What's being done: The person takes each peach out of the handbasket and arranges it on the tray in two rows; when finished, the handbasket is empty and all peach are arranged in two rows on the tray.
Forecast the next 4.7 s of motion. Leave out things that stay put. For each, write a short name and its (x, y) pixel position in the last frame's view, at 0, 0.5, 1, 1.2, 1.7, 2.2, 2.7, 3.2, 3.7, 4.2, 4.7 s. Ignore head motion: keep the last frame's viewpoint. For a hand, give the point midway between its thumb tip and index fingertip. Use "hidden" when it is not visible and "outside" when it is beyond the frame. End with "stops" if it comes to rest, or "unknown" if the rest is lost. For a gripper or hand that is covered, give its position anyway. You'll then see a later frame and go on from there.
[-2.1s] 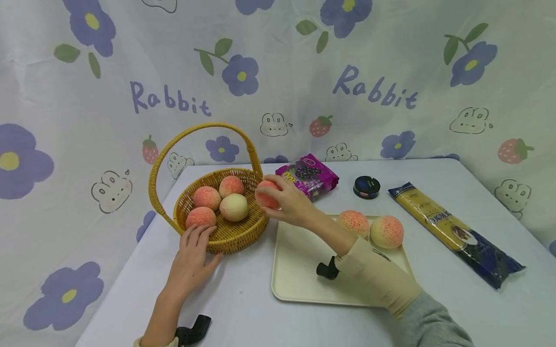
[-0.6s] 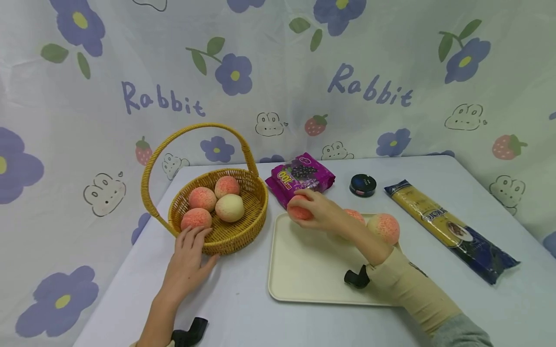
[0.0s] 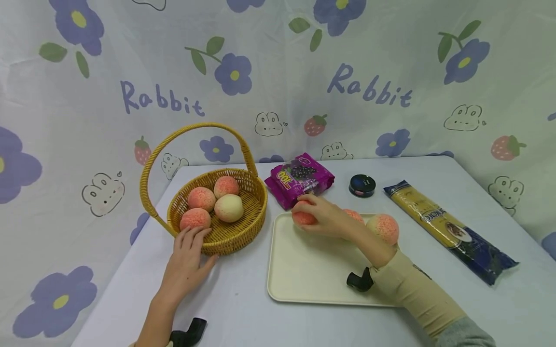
right hand: (292, 222) (294, 224) (292, 221) (291, 219) (282, 217) (266, 214) (245, 217) (229, 223) (220, 221) (217, 224) (215, 224)

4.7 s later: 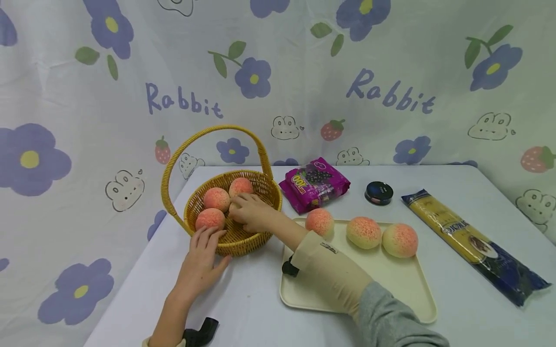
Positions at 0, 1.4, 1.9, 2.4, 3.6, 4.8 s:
pink and cream peach: (240, 211) hidden hidden hidden (249, 202) (265, 213)
pink and cream peach: (242, 189) (252, 190) stops
right hand: (230, 224) (239, 215) (243, 213) (241, 214) (231, 205) (248, 221)

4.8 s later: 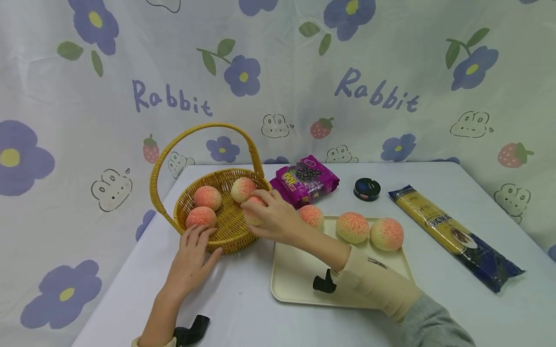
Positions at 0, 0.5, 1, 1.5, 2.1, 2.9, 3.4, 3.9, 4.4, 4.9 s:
pink and cream peach: (255, 210) (273, 221) (287, 235) (288, 245) (288, 256) (293, 267) stops
right hand: (239, 218) (258, 231) (273, 244) (276, 255) (275, 267) (271, 264) (272, 261) (267, 247) (257, 228) (249, 209)

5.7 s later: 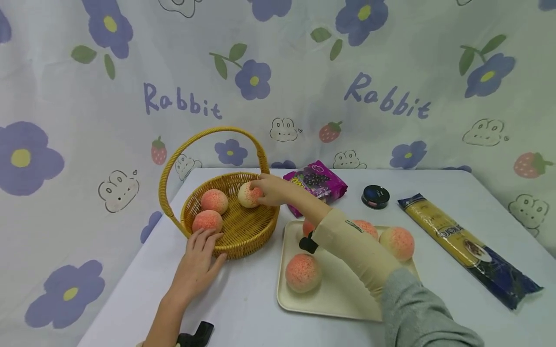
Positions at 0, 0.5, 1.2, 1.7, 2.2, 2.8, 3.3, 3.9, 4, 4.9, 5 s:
pink and cream peach: (250, 195) (249, 195) (241, 200) (239, 201) (241, 207) (244, 207) (244, 205) (244, 202) (246, 201) (255, 199) (258, 199)
right hand: (248, 195) (245, 192) (228, 202) (225, 209) (227, 212) (230, 208) (229, 206) (229, 204) (230, 203) (239, 204) (241, 205)

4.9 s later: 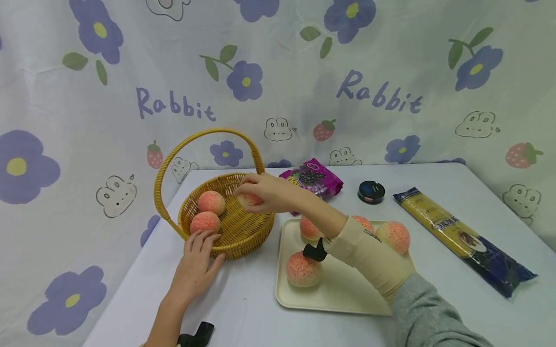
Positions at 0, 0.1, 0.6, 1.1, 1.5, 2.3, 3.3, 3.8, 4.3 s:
pink and cream peach: (250, 199) (252, 198) (273, 202) (298, 209) (311, 220) (331, 250) (337, 267) (334, 270) (341, 250)
right hand: (234, 204) (236, 205) (256, 210) (282, 220) (297, 234) (318, 264) (324, 273) (319, 267) (311, 255)

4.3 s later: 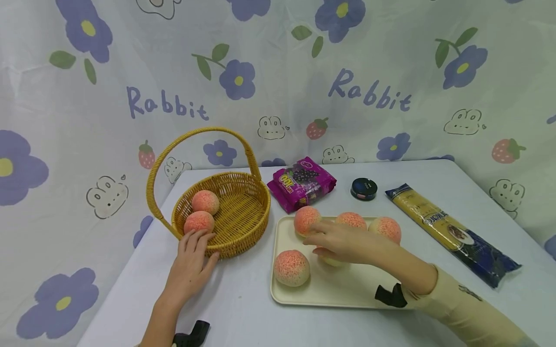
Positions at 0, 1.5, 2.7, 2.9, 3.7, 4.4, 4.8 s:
pink and cream peach: (199, 224) (199, 224) (199, 224) (203, 222) (224, 221) (235, 227) (231, 226)
left hand: (208, 248) (209, 247) (216, 239) (208, 224) (221, 213) (231, 218) (229, 217)
right hand: (305, 251) (250, 238) stops

